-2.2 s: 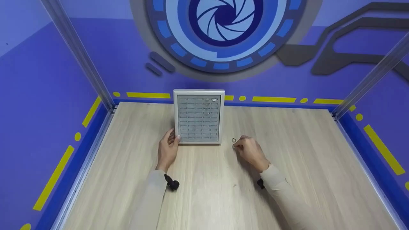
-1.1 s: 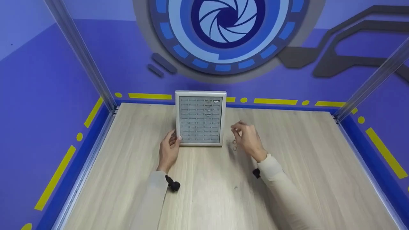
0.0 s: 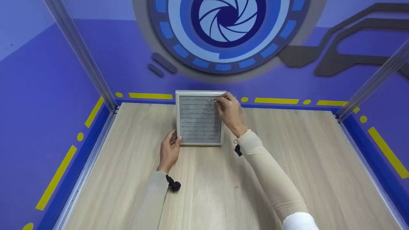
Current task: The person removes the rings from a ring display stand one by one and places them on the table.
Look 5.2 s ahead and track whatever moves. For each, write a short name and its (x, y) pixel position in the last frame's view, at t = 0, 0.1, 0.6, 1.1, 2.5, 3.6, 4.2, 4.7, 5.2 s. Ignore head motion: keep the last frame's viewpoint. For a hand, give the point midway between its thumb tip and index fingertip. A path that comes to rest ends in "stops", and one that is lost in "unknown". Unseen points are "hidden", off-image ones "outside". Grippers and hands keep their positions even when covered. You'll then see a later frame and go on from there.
wide shiny silver ring: (216, 101) (216, 101) (217, 101) (217, 101) (224, 110) (234, 127) (237, 137) (242, 142) (243, 147)
right hand: (218, 103) (218, 103) (219, 103) (220, 104) (227, 114) (237, 132) (241, 141) (245, 147) (247, 150)

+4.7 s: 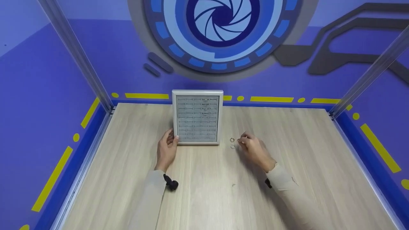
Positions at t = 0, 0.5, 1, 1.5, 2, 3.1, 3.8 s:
right hand: (242, 145) (244, 148) (243, 149) (243, 150) (243, 150) (224, 127) (211, 120)

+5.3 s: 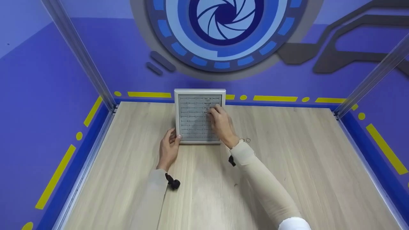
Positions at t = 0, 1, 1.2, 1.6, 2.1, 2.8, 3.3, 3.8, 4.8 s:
silver band ring: (208, 112) (211, 114) (213, 116) (221, 120) (228, 126) (238, 132) (243, 135) (247, 139) (249, 140)
right hand: (211, 115) (214, 119) (216, 121) (223, 124) (231, 130) (242, 137) (247, 140) (251, 143) (251, 149)

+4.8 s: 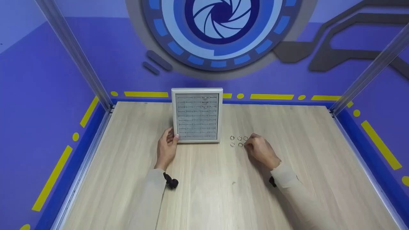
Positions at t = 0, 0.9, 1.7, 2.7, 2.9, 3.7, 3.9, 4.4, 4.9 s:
right hand: (249, 147) (247, 143) (222, 119) (208, 111) (208, 110) (208, 110) (208, 110) (210, 111) (213, 114)

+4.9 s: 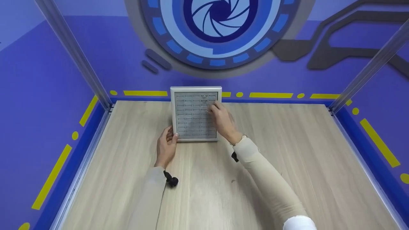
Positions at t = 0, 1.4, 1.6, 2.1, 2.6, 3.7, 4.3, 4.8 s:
slim metal ring: (208, 108) (226, 130) (229, 134) (231, 141) (231, 148) stops
right hand: (212, 113) (230, 133) (232, 136) (234, 144) (235, 149) (235, 151) (234, 147) (226, 130)

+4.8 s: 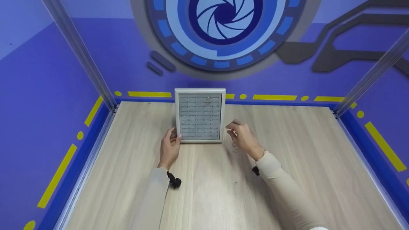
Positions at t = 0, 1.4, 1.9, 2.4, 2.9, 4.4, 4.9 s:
gold-toned ring: (208, 103) (206, 102) (207, 102) (207, 102) (211, 102) (233, 123) (239, 135)
right hand: (230, 132) (209, 105) (209, 105) (211, 105) (213, 105) (236, 129) (242, 140)

